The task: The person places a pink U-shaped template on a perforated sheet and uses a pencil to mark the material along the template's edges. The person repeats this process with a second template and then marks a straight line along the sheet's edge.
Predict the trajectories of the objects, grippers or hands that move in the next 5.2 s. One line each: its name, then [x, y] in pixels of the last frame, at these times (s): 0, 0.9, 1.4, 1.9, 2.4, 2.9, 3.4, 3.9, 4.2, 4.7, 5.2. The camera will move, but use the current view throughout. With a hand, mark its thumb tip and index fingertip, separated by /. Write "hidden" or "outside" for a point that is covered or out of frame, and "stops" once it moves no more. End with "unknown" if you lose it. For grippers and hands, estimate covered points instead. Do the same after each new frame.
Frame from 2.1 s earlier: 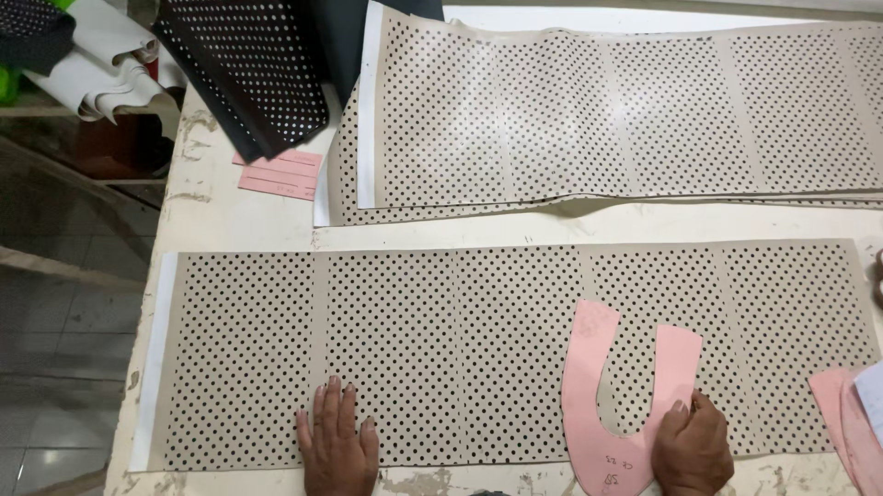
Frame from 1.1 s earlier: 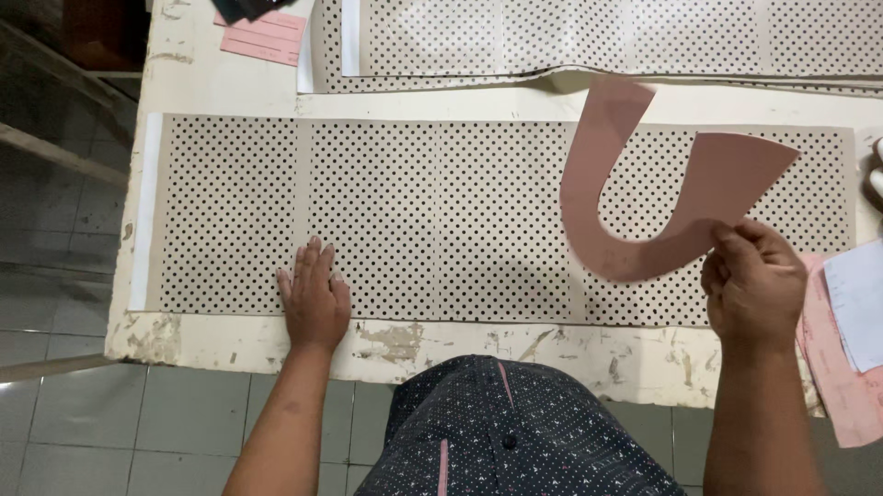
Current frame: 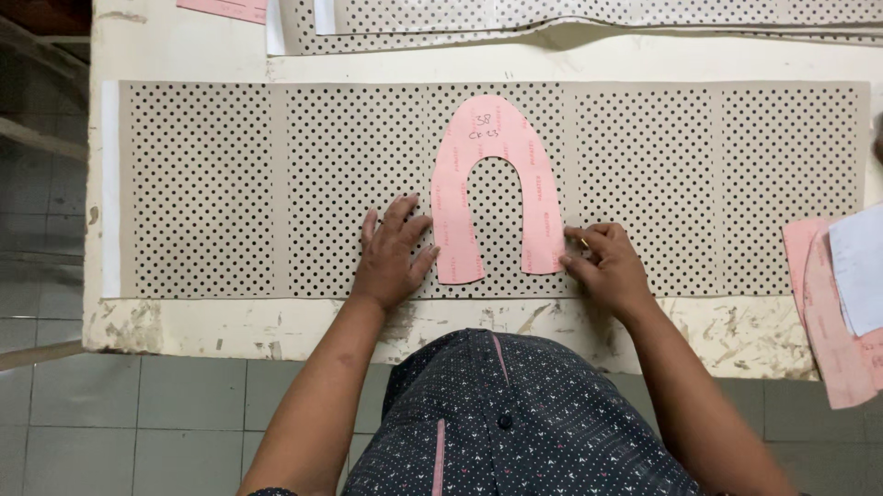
pink U-shaped template: [490, 141] [533, 136] [522, 134] [521, 135] [517, 143] [521, 143] [512, 144] stops
left hand: [430, 252]/[423, 222] [462, 279]/[460, 235] [460, 272]/[453, 230] [461, 269]/[457, 232] [457, 282]/[453, 241] [458, 279]/[456, 239] [450, 275]/[448, 237] [445, 279]/[443, 242] stops
right hand: [561, 261]/[566, 234] [597, 274]/[601, 249] [576, 275]/[586, 236] [580, 271]/[586, 235] [574, 282]/[581, 245] [577, 280]/[583, 242] [567, 278]/[572, 243] [559, 282]/[565, 248] [562, 280]/[566, 247] stops

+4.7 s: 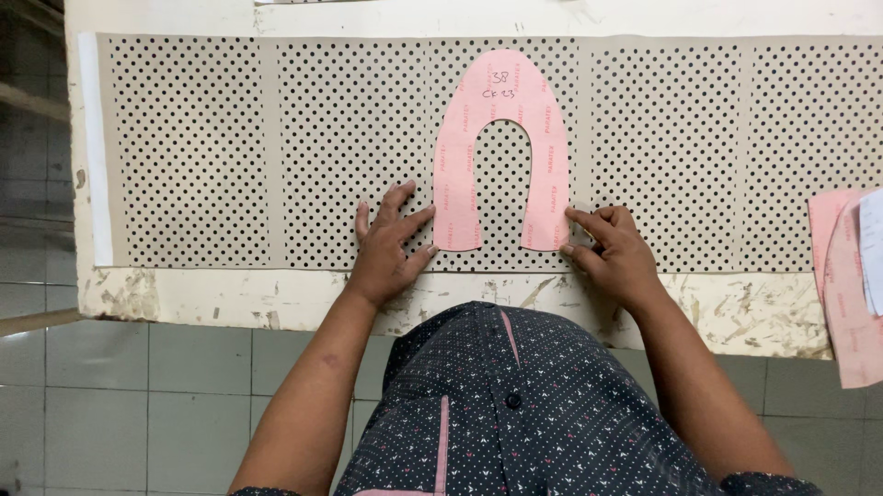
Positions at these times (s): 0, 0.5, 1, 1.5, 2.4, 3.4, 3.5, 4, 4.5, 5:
pink U-shaped template: [501, 103] [507, 103] [505, 101] [518, 101] [520, 102] [502, 106] [502, 103] [475, 103] [467, 100] [460, 85]
thin yellow marking pencil: hidden hidden hidden hidden hidden [581, 159] [577, 131] [436, 181] [388, 225] [386, 143]
left hand: [434, 251]/[433, 213] [439, 250]/[438, 213] [439, 250]/[437, 212] [447, 249]/[445, 212] [444, 254]/[452, 215] [555, 236]/[514, 172] [556, 236]/[516, 171] [521, 233]/[487, 182] [520, 211]/[485, 166] [515, 238]/[480, 197]
right hand: [563, 251]/[568, 215] [569, 251]/[574, 215] [568, 250]/[573, 214] [586, 242]/[588, 211] [577, 251]/[586, 211] [583, 166]/[572, 163] [575, 138]/[561, 137] [427, 201]/[426, 197] [374, 243]/[382, 236] [366, 151]/[371, 151]

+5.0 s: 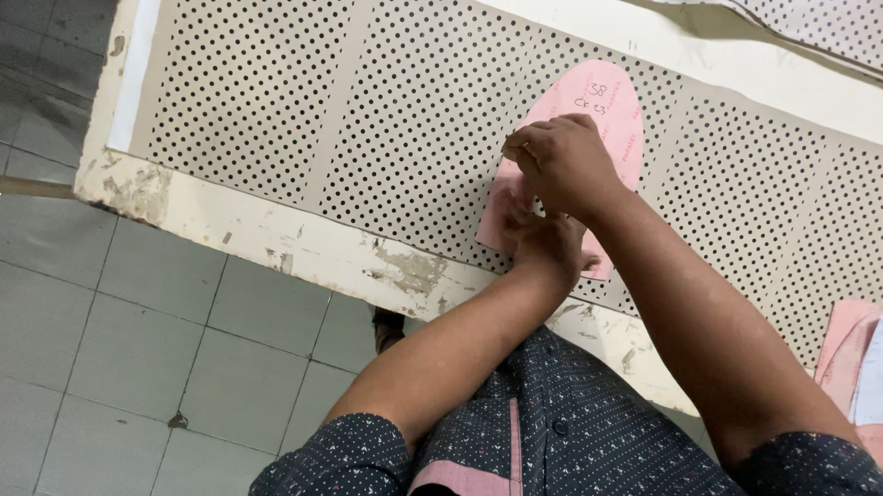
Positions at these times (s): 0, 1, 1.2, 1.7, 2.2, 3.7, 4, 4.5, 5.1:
pink U-shaped template: [590, 106] [578, 98] [600, 93] [623, 94] [636, 114] [650, 125] stops
thin yellow marking pencil: [524, 146] [597, 31] [643, 10] [716, 79] [683, 256] [638, 284] [631, 279] [650, 260] [651, 236]
left hand: [593, 265]/[566, 215] [602, 241]/[610, 175] [608, 239]/[616, 174] [632, 243]/[637, 176] [640, 258]/[645, 195] [626, 258]/[601, 184] [624, 256]/[600, 183] [621, 270]/[593, 195] [625, 272]/[596, 197]
right hand: [504, 148]/[504, 148] [571, 33]/[570, 33] [612, 3]/[619, 6] [693, 79]/[693, 79] [678, 261]/[675, 256] [637, 293]/[632, 285] [633, 289]/[631, 280] [655, 266]/[652, 260] [646, 235]/[647, 235]

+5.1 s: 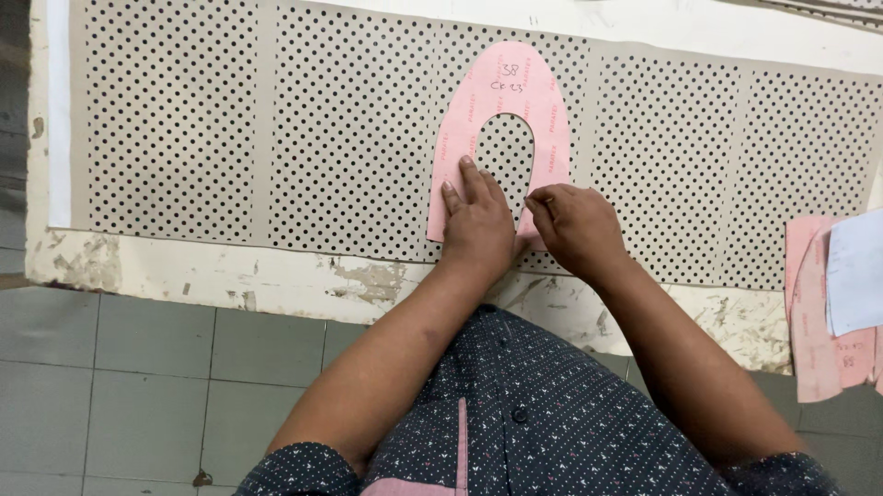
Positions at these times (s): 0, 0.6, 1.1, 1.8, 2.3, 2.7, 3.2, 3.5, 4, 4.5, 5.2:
pink U-shaped template: [506, 96] [497, 87] [476, 85] [467, 117] [459, 133] [456, 134] [455, 134] [457, 129] [470, 117] [547, 43] [669, 249]
thin yellow marking pencil: [537, 201] [540, 103] [495, 90] [454, 239] [452, 258] [455, 270] [402, 267] [402, 261] [526, 205] [643, 94] [768, 213]
left hand: [527, 241]/[481, 174] [519, 240]/[474, 175] [508, 241]/[468, 175] [419, 230]/[425, 190] [413, 243]/[420, 207] [411, 247]/[416, 211] [407, 244]/[417, 193] [408, 238]/[419, 188] [420, 238]/[419, 212] [463, 214]/[445, 179] [441, 237]/[427, 208]
right hand: [530, 202]/[535, 200] [523, 100]/[530, 99] [474, 91]/[478, 89] [447, 242]/[450, 236] [446, 268]/[448, 262] [444, 277]/[447, 270] [411, 281]/[405, 270] [410, 277]/[401, 266] [521, 205]/[517, 202] [615, 105]/[612, 107] [745, 223]/[760, 203]

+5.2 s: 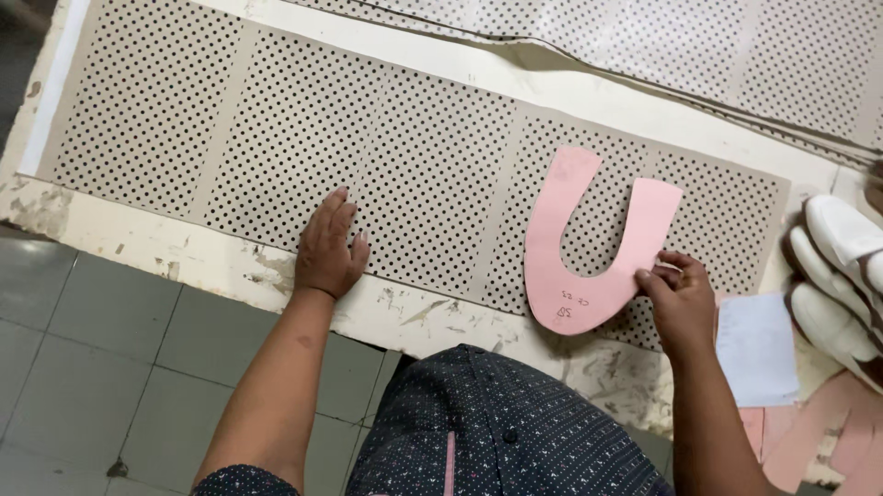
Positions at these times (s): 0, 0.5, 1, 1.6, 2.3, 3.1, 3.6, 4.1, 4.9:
pink U-shaped template: [579, 291] [565, 292] [561, 272] stops
thin yellow marking pencil: [666, 269] [645, 264] hidden hidden hidden hidden hidden hidden hidden
left hand: [362, 232]/[353, 202] [527, 284]/[531, 239] [510, 269]/[516, 227] stops
right hand: [644, 274]/[663, 260] [626, 268]/[638, 251] [608, 280]/[627, 246] [609, 278]/[627, 245] [605, 277]/[626, 242] stops

